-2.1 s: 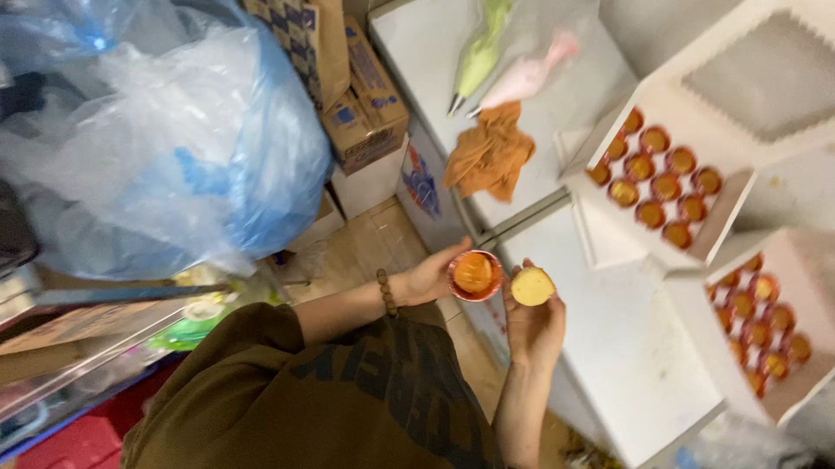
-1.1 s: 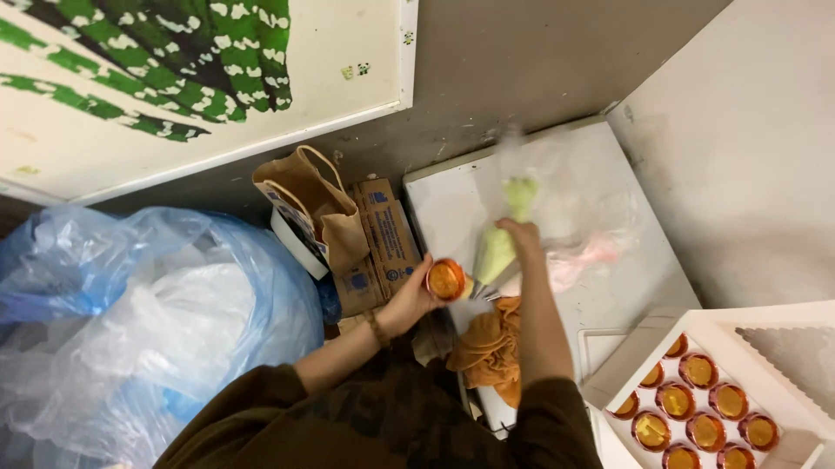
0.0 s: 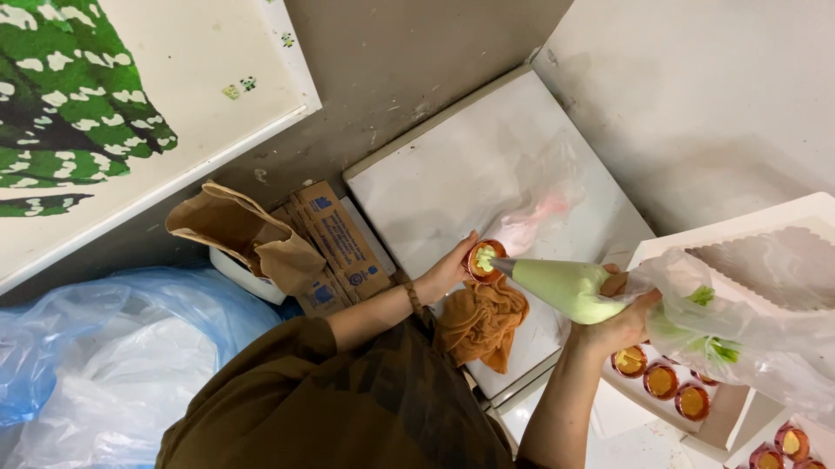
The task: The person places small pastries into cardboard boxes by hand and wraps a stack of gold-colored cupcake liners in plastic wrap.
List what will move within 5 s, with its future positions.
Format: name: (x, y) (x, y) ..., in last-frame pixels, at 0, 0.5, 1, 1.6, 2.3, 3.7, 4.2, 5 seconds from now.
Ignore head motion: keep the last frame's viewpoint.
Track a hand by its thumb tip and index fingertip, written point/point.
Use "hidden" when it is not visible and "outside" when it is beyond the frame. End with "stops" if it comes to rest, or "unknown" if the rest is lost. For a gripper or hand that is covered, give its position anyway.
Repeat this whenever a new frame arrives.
green frosting piping bag: (571, 288) (547, 304) (535, 299) (535, 297) (555, 310) (536, 320) (545, 321) (527, 305)
cupcake in foil cup: (485, 261) (539, 235) (546, 249) (542, 251) (570, 278) (538, 281) (509, 237) (546, 253)
left hand: (470, 233)/(496, 245) (522, 204)/(544, 211) (533, 218)/(565, 231) (532, 218)/(552, 218) (569, 280)/(587, 274) (529, 287)/(562, 282) (506, 223)/(516, 213) (537, 234)/(550, 221)
right hand: (670, 289)/(668, 280) (582, 268)/(594, 257) (569, 266)/(586, 251) (563, 268)/(593, 257) (582, 286)/(616, 267) (556, 285)/(583, 265) (554, 275)/(589, 258) (561, 269)/(570, 256)

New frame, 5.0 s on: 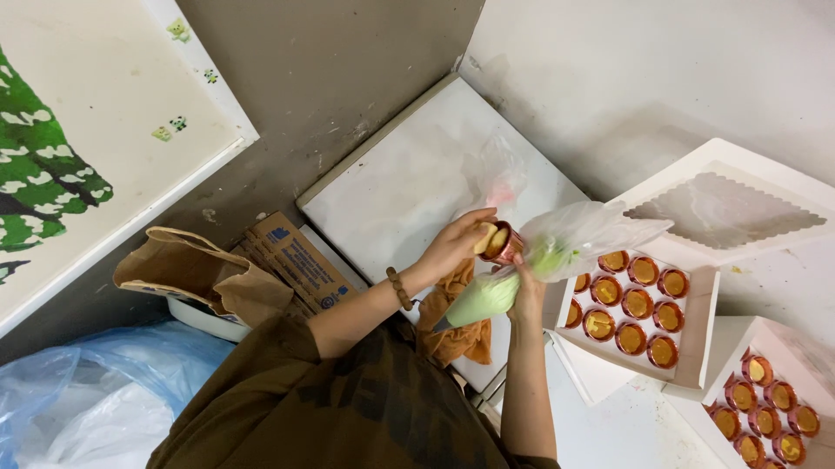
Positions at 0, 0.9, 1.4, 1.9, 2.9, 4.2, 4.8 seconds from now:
green frosting piping bag: (488, 296) (480, 294) (562, 282) (573, 287) (541, 327) (560, 372) (557, 382)
cupcake in foil cup: (500, 244) (483, 238) (482, 258) (486, 264) (585, 291) (570, 325) (564, 327)
round yellow cake slice: (485, 240) (456, 240) (458, 255) (461, 260) (584, 289) (571, 325) (565, 328)
left hand: (485, 228)/(495, 213) (481, 262)/(478, 220) (478, 285)/(477, 242) (480, 292)/(481, 249) (562, 296)/(613, 277) (587, 337)/(578, 316) (582, 321)/(568, 312)
right hand: (517, 256)/(524, 243) (507, 249)/(497, 240) (643, 277)/(621, 270) (652, 291)/(638, 277) (599, 287)/(589, 269) (587, 331)/(602, 313) (581, 337)/(594, 315)

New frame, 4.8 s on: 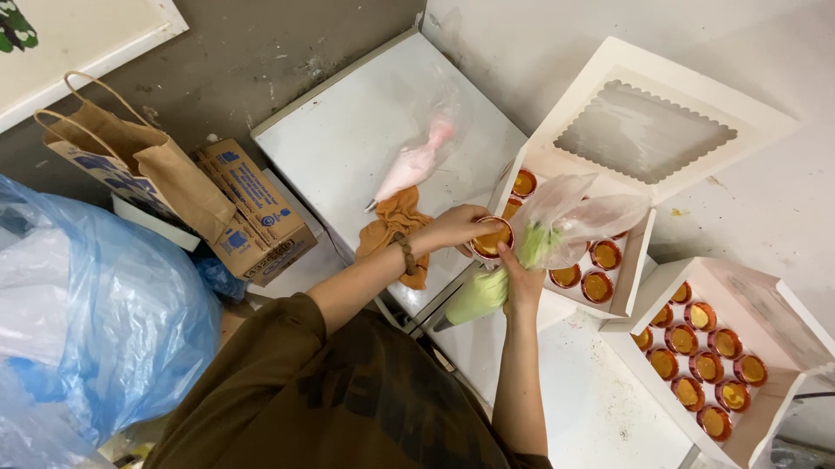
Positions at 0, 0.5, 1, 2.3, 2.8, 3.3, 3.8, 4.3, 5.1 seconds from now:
green frosting piping bag: (483, 293) (476, 318) outside hidden hidden outside outside (629, 433) (629, 433)
cupcake in foil cup: (491, 238) (494, 248) (471, 339) hidden hidden hidden hidden hidden hidden
round yellow cake slice: (491, 238) (494, 248) (471, 338) hidden hidden hidden hidden hidden hidden
cupcake in foil cup: (541, 224) (541, 224) (541, 224) (541, 224) (541, 224) (541, 224) (541, 224) (540, 227) (571, 295)
left hand: (502, 225)/(498, 227) (503, 240)/(494, 232) (478, 363)/(489, 318) outside outside outside (449, 303)/(459, 274) (545, 222)/(546, 219) (544, 277)/(564, 282)
right hand: (504, 244)/(522, 229) (497, 260)/(517, 240) (500, 354)/(516, 337) unknown

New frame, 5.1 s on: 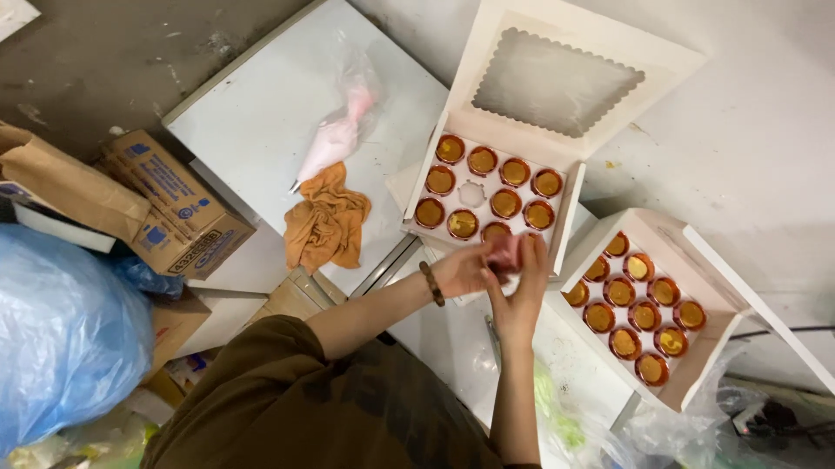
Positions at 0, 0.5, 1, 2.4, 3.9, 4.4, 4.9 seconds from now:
cupcake in foil cup: (504, 254) (511, 270) (500, 277) (509, 310) (475, 192) (475, 192) hidden
left hand: (484, 239)/(506, 241) (501, 252)/(523, 261) (489, 252)/(521, 264) (505, 306)/(512, 291) (474, 262)/(491, 222) (430, 368)/(451, 336) outside/(446, 455)
right hand: (492, 266)/(526, 239) (503, 276)/(509, 254) (497, 286)/(504, 271) (537, 321)/(537, 294) (421, 419)/(427, 409) outside outside

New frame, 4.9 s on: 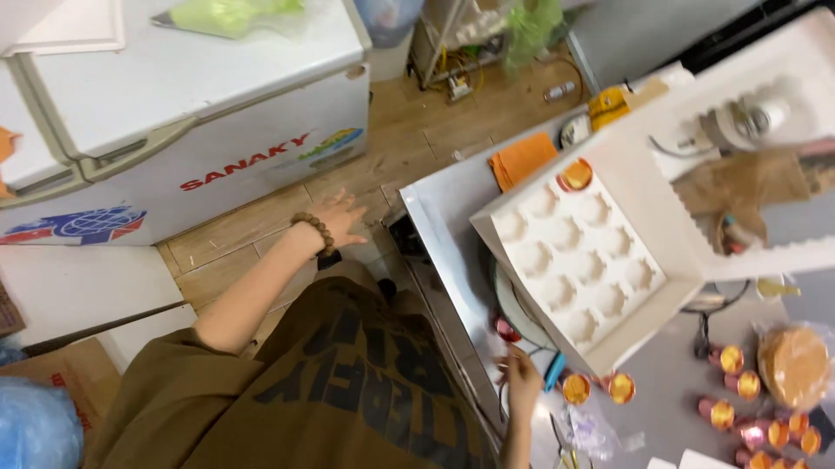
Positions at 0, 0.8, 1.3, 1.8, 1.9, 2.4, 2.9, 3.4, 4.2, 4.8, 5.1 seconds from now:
cupcake in foil cup: hidden (620, 377) (609, 377) (635, 385) (622, 370) (488, 292) (511, 289) (560, 273) (564, 211) stops
white cupcake box with window lid: (600, 248) (600, 248) (600, 248) (600, 248) (600, 248) (600, 248) (600, 248) (600, 248) (600, 248) (600, 248) (629, 254)
left hand: (363, 243)/(364, 208) (393, 252)/(393, 217) (392, 260)/(391, 227) (400, 263)/(407, 232) (421, 272)/(431, 245) (490, 322)/(521, 276) (526, 292)/(541, 275) (557, 279)/(584, 252) (504, 268)/(504, 241) (511, 245)/(507, 219) (517, 218)/(509, 195)
right hand: (513, 355)/(509, 346) (615, 387)/(616, 395) (588, 382)/(592, 381) (647, 398)/(643, 410) (638, 386)/(632, 398) (510, 305)/(508, 322) (534, 300)/(529, 317) (577, 282)/(578, 294) (592, 199)/(594, 201) (607, 207)/(614, 190) (714, 262)/(720, 253)

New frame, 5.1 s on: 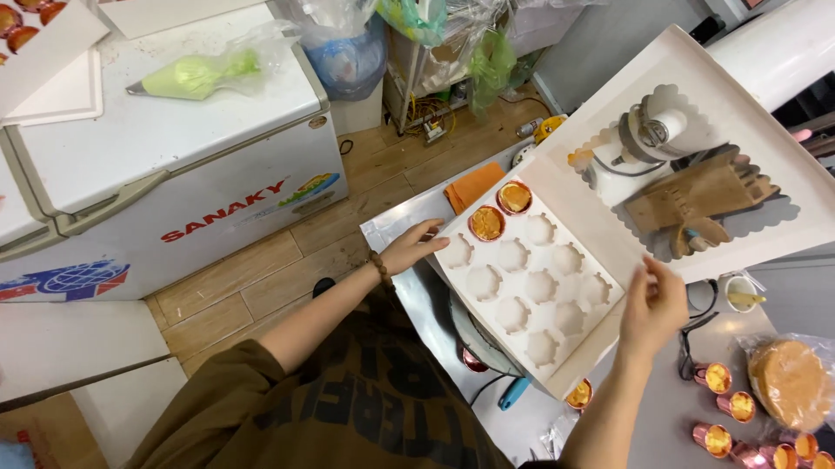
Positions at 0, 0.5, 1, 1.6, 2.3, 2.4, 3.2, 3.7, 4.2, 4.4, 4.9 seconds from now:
cupcake in foil cup: outside outside outside outside outside outside (251, 190) (375, 238) (504, 277) (497, 288) (446, 291)
cupcake in foil cup: outside outside outside outside outside outside (93, 73) (86, 74) (56, 81) (161, 168) (250, 214)
white cupcake box with window lid: (551, 267) (537, 279) (508, 261) stops
left hand: (445, 242)/(442, 221) (440, 278)/(444, 244) (357, 265)/(354, 235) (8, 85)/(2, 68) (55, 89)/(32, 47) (100, 93)/(99, 79) (112, 95)/(97, 50) (94, 75)/(73, 62) (61, 72)/(66, 64) (173, 162)/(182, 158) (262, 214)/(265, 209)
right hand: (630, 267)/(635, 258) (528, 286)/(534, 268) (445, 279)/(441, 246) (288, 253)/(282, 228) (203, 204)/(206, 182) (146, 152)/(177, 133) (306, 193)/(296, 194) (412, 236)/(403, 228) (527, 282)/(549, 263) (514, 287)/(532, 280) (472, 293)/(479, 292)

